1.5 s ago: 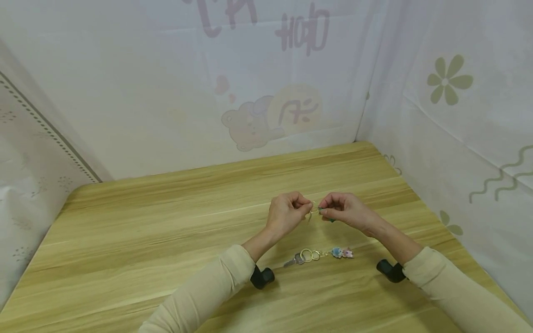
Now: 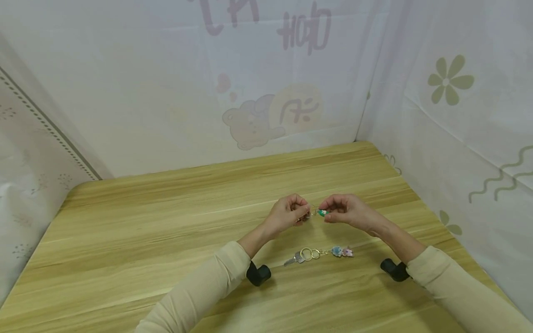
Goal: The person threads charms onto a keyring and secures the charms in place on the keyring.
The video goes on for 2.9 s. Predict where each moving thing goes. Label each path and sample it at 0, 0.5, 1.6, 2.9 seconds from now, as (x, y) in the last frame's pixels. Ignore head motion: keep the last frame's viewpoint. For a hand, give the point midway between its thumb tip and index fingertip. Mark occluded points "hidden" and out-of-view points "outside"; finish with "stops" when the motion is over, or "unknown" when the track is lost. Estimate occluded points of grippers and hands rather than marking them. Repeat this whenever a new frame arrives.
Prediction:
keyring with green charm and key: (317, 212) (317, 218) (317, 227) (316, 229)
left hand: (303, 209) (304, 214) (302, 224) (296, 228)
right hand: (317, 216) (318, 221) (319, 229) (317, 232)

